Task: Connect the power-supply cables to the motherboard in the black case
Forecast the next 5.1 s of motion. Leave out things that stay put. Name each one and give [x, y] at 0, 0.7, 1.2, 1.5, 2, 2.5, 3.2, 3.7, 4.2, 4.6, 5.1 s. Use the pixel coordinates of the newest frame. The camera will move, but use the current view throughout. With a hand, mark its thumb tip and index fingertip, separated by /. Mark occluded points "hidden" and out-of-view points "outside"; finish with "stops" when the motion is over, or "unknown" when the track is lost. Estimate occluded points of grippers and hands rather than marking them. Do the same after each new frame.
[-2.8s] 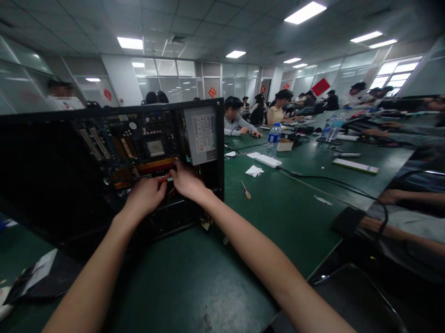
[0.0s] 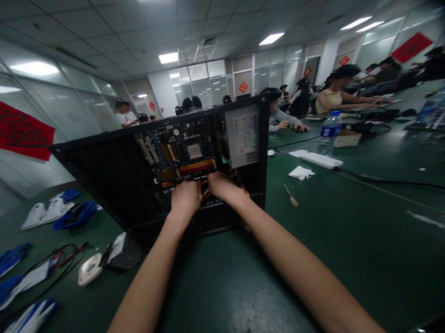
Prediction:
left hand: [198, 188]/[196, 191] [198, 188]/[196, 192] [198, 188]/[196, 193] [197, 188]/[196, 192] [199, 187]/[197, 184] [199, 186]/[198, 186] [200, 187]/[198, 185] [199, 186]/[194, 184] [200, 186]/[197, 186] [204, 188]/[202, 188] [203, 182]/[201, 181]

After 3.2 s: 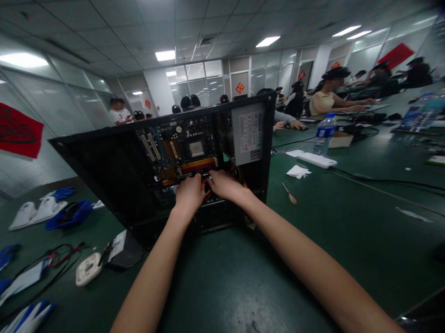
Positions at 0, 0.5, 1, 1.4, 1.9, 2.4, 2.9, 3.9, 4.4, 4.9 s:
multicolored power-supply cable bundle with black connector: [207, 185] [207, 185] [206, 185] [207, 184] [207, 178] [203, 157] [217, 157] [226, 156] [226, 149] [221, 174]
left hand: [202, 185]/[200, 183] [201, 183]/[195, 182] [202, 184]/[199, 184] [206, 186]/[204, 186] [205, 180]/[203, 179] [205, 159]/[192, 161] [226, 181]/[204, 179] [221, 186]/[218, 194] [221, 173]/[213, 188] [216, 169]/[220, 187]
right hand: [210, 180]/[211, 181] [210, 182]/[210, 183] [207, 181]/[210, 183] [211, 183]/[208, 184] [208, 177]/[208, 182] [204, 158]/[196, 164] [212, 136]/[213, 153] [216, 165]/[207, 130] [215, 155]/[208, 124] [210, 150]/[209, 130]

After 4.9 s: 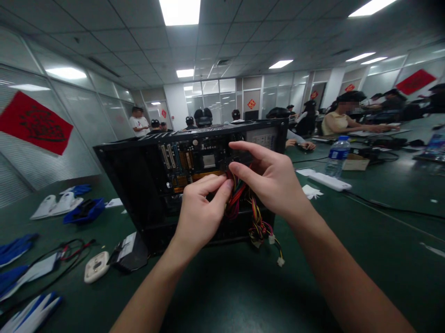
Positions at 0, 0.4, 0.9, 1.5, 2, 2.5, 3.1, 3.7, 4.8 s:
multicolored power-supply cable bundle with black connector: [236, 189] [241, 188] [214, 198] [213, 198] [212, 199] [212, 195] [216, 193] [216, 197] [214, 198]
left hand: [232, 183]/[233, 200] [234, 184]/[234, 202] [207, 191]/[204, 198] [207, 192]/[206, 199] [207, 193]/[205, 197] [207, 192]/[204, 195] [220, 196]/[216, 208] [213, 196]/[211, 203] [212, 195]/[208, 200]
right hand: [228, 166]/[227, 148] [233, 168]/[230, 151] [219, 180]/[209, 177] [220, 188]/[218, 178] [219, 189]/[218, 180] [218, 190]/[214, 186] [222, 185]/[215, 181] [221, 193]/[217, 193] [217, 196]/[213, 196]

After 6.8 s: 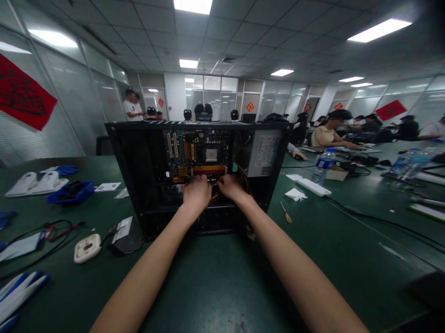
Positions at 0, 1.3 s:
right hand: [218, 182]/[217, 185] [212, 188]/[210, 192]

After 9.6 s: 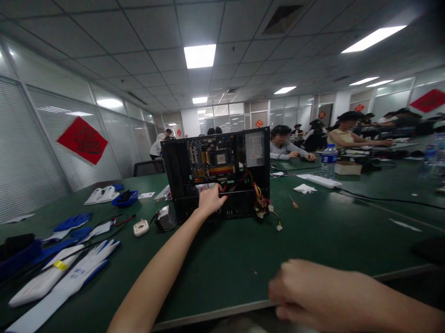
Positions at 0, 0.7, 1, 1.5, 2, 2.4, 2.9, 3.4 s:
left hand: [226, 196]/[221, 191] [225, 195]/[222, 190] [223, 184]/[221, 184] [216, 177]/[217, 176] [216, 181]/[217, 181] [219, 183]/[219, 184] stops
right hand: [283, 309]/[291, 313] [236, 196]/[236, 191] [221, 179]/[221, 182] [226, 176]/[225, 177] [226, 178]/[225, 180] stops

